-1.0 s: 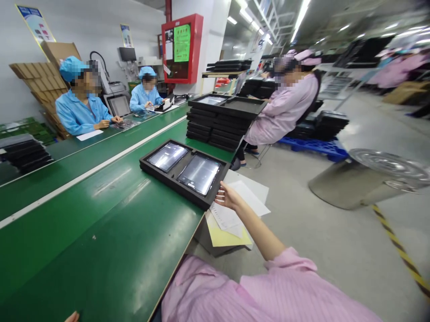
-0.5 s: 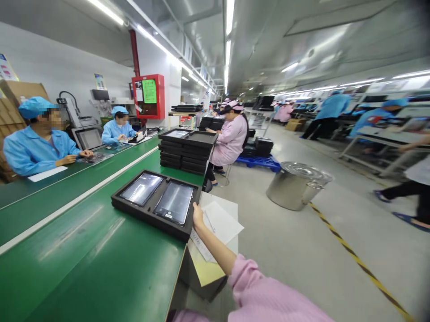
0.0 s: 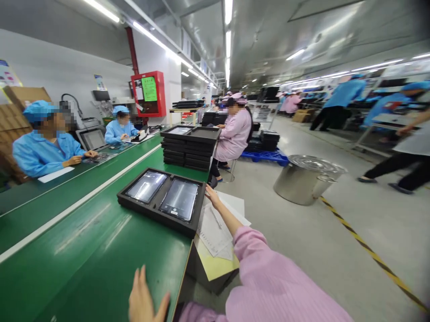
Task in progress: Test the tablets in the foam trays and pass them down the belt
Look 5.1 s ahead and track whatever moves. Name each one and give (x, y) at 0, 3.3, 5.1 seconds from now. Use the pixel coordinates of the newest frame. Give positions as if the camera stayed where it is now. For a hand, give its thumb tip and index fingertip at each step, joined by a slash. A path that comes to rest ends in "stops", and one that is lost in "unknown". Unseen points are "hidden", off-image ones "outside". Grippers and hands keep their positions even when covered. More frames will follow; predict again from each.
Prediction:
left hand: (169, 274)/(152, 254) (119, 255)/(116, 243) unknown

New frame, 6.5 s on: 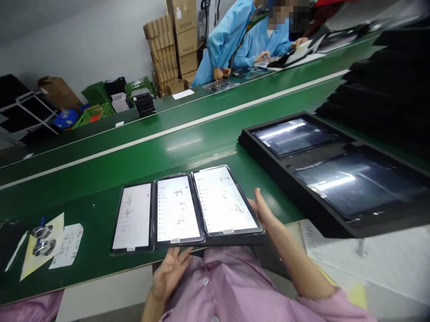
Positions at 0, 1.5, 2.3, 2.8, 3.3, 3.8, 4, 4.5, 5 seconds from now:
left hand: (169, 262)/(177, 243) (148, 243)/(134, 227) (162, 241)/(148, 227) (174, 239)/(162, 224) (180, 242)/(167, 226) (181, 240)/(168, 224) (165, 237)/(152, 225) (149, 243)/(134, 232) (175, 252)/(170, 233)
right hand: (253, 186)/(225, 193) (254, 210)/(235, 193) (233, 211)/(224, 197) (232, 211)/(223, 197) (233, 212)/(225, 199) (233, 212)/(226, 200) (236, 212)/(229, 200) (230, 211)/(224, 199) (239, 210)/(233, 197)

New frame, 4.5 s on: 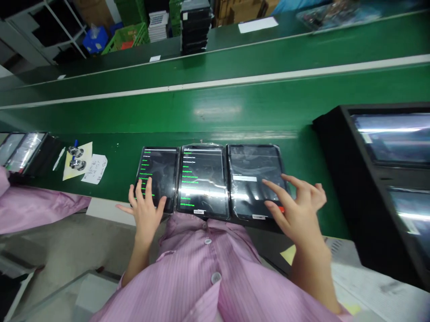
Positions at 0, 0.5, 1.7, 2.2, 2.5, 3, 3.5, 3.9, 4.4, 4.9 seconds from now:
left hand: (164, 194)/(152, 180) (190, 211)/(186, 192) (196, 197)/(186, 178) (198, 195)/(188, 175) (160, 185)/(148, 172) (143, 184)/(139, 171) (176, 171)/(170, 164) (176, 173)/(171, 165) (158, 160)/(162, 156) (163, 156)/(163, 148)
right hand: (266, 198)/(262, 183) (278, 201)/(276, 185) (264, 194)/(269, 175) (279, 198)/(290, 177) (283, 197)/(298, 177) (269, 193)/(284, 170) (210, 163)/(211, 150) (209, 166)/(210, 156) (252, 159)/(251, 151) (216, 166)/(214, 153)

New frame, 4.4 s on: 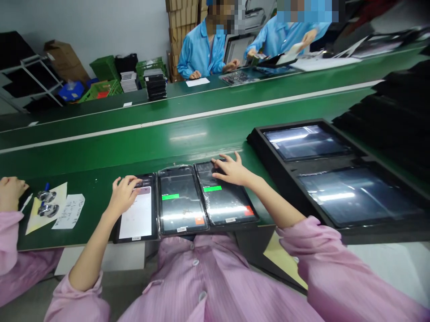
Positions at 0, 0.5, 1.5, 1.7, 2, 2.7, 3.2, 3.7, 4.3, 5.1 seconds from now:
left hand: (138, 188)/(141, 184) (142, 184)/(142, 176) (162, 166)/(155, 177) (161, 164)/(153, 177) (166, 163)/(157, 176) (195, 156)/(188, 171) (197, 167)/(196, 162) (181, 170)/(183, 158) (139, 181)/(141, 174) (143, 201)/(140, 184)
right hand: (213, 174)/(212, 168) (188, 185)/(186, 174) (229, 157)/(221, 164) (241, 152)/(227, 156) (244, 147)/(227, 150) (226, 153)/(222, 162) (238, 145)/(228, 160) (223, 161)/(224, 164) (233, 163)/(227, 162) (197, 189)/(198, 171)

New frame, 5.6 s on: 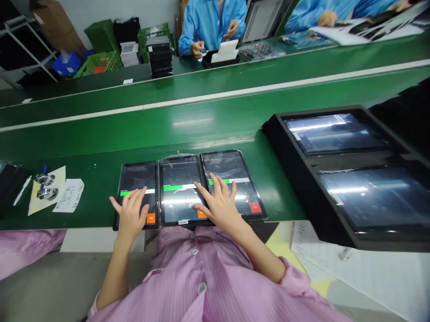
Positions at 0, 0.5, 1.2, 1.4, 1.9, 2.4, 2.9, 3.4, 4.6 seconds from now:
left hand: (145, 203)/(147, 187) (148, 193)/(148, 180) (155, 167)/(152, 163) (158, 172)/(151, 163) (163, 176)/(153, 163) (160, 171)/(153, 162) (159, 170)/(151, 164) (190, 172)/(199, 153) (189, 171)/(200, 164)
right hand: (196, 202)/(196, 184) (223, 191)/(223, 177) (247, 166)/(245, 165) (247, 168)/(247, 169) (246, 171)/(248, 169) (245, 171)/(246, 166) stops

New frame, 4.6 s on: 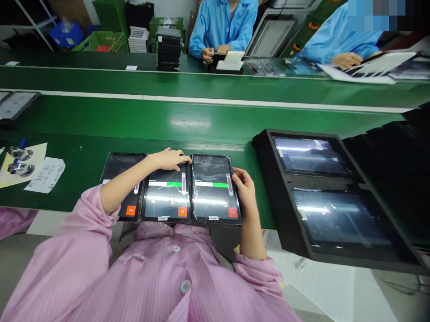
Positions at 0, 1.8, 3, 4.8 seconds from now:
black tray holding three tablets: (167, 189) hidden (165, 188) (181, 193)
right hand: (232, 175)/(232, 170) (193, 221)/(192, 212) (232, 165)/(230, 164) (260, 217)/(243, 209)

